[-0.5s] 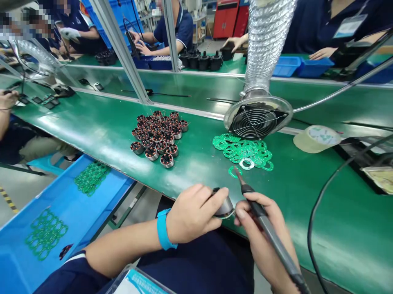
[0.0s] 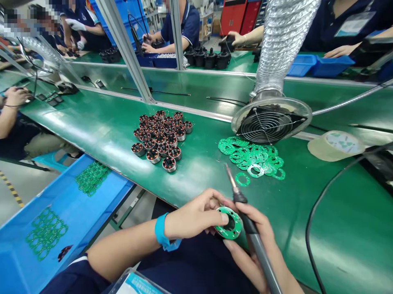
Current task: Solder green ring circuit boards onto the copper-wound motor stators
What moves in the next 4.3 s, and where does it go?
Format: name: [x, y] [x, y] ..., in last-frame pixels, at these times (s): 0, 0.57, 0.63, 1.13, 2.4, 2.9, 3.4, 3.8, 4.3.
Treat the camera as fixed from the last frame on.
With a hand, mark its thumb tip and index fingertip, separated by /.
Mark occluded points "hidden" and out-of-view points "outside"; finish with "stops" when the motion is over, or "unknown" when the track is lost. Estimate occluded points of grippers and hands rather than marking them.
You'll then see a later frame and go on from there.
soldering iron: [249, 225] [253, 184] [246, 184] [246, 180] hidden hidden hidden [252, 185] [274, 194]
motor stator with green ring board: [227, 221] [220, 174] [219, 170] [217, 177] [225, 102] [208, 92] stops
copper-wound motor stator: [170, 165] [170, 165] [170, 165] [170, 165] hidden [169, 164] [202, 185] [210, 185] [223, 185]
left hand: [233, 218]/[227, 205] [224, 192]/[225, 180] [220, 190]/[225, 176] [222, 193]/[226, 186] [229, 100]/[224, 101] [182, 146]/[182, 144] [186, 173]/[199, 173] [209, 187]/[212, 174] [223, 186]/[233, 176]
right hand: [226, 233]/[237, 201] [237, 184]/[235, 175] [236, 183]/[232, 173] [230, 184]/[232, 168] unknown

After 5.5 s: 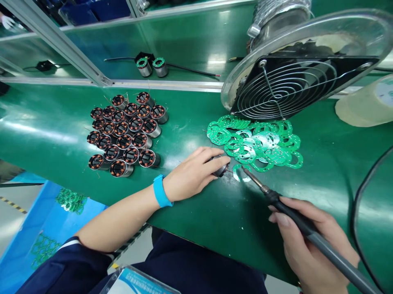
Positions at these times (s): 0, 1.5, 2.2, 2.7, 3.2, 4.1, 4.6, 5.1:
soldering iron: [301, 223] [247, 194] [254, 202] hidden hidden [245, 193] [240, 203] [245, 199]
copper-wound motor stator: [220, 167] [219, 184] [217, 185] [220, 185] [221, 185] [222, 180] [216, 181] [223, 181]
green ring circuit board: [242, 173] [224, 183] [221, 182] [222, 182] [223, 182] [226, 179] [222, 180] [226, 179]
left hand: [217, 173]/[233, 163] [211, 176]/[213, 176] [215, 171]/[214, 174] [213, 170]/[210, 173] [212, 170]/[211, 173] stops
right hand: [274, 211]/[274, 201] [220, 189]/[223, 169] [238, 190]/[233, 170] unknown

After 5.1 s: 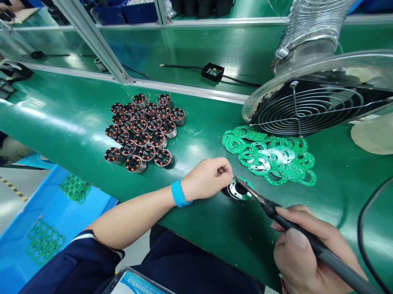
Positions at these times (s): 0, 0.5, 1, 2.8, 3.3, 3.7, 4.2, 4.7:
soldering iron: [263, 209] [268, 206] [272, 203] hidden [261, 204] [272, 220] [288, 247] [277, 226]
left hand: [228, 178]/[229, 180] [226, 178]/[228, 179] [239, 187]/[229, 182] [222, 178]/[225, 180] [223, 179]/[224, 179] [230, 178]/[227, 180] [230, 177]/[226, 180] [227, 176]/[225, 181]

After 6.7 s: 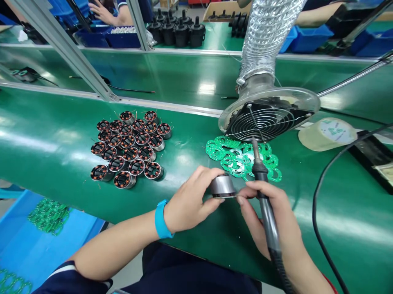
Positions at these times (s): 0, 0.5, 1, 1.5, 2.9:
soldering iron: [265, 203] [266, 202] [270, 210] [265, 199] [265, 197]
copper-wound motor stator: [222, 187] [226, 190] [223, 217] [225, 195] [223, 201]
green ring circuit board: [224, 196] [228, 196] [224, 219] [227, 206] [225, 206]
left hand: [219, 195]/[227, 175] [227, 199]/[228, 178] [226, 217]/[241, 213] [220, 201]/[232, 182] [226, 214]/[231, 191]
right hand: [240, 195]/[244, 183] [238, 199]/[250, 180] [242, 208]/[242, 199] [237, 197]/[242, 184] [245, 202]/[247, 181]

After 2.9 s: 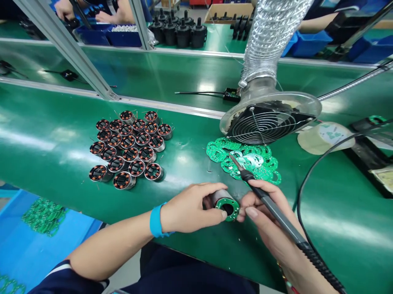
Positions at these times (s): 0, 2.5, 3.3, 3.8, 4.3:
soldering iron: [267, 201] hidden hidden [240, 213] [287, 217]
copper-wound motor stator: [225, 204] hidden [178, 88] stops
copper-wound motor stator: [154, 172] hidden [152, 175] [205, 201] [209, 201]
green ring circuit board: [227, 209] hidden [177, 84] stops
left hand: [228, 216]/[231, 193] [193, 91]/[185, 88] [153, 188]/[151, 176] [199, 212]/[201, 187] [207, 210]/[210, 194]

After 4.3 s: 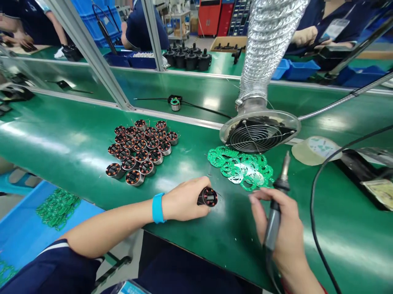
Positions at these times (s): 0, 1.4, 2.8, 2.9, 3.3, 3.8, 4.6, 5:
soldering iron: [275, 212] [249, 220] [268, 213] [265, 209] [259, 208] [255, 213] [261, 222] [267, 213]
copper-wound motor stator: [208, 197] [210, 198] [219, 204] [219, 203] [220, 209] [221, 213] [224, 209] [208, 201]
green ring circuit board: [249, 185] [226, 195] stops
left hand: [207, 208]/[210, 194] [216, 212]/[220, 194] [226, 222]/[227, 195] [225, 221]/[228, 196] [220, 213]/[231, 205] [223, 225]/[236, 207] [221, 227]/[235, 200] [209, 210]/[225, 199]
right hand: [250, 197]/[254, 187] [231, 210]/[231, 197] [243, 205]/[252, 188] [240, 209]/[249, 187] [235, 205]/[240, 186] [235, 213]/[234, 193] [241, 216]/[239, 198] [249, 206]/[243, 192]

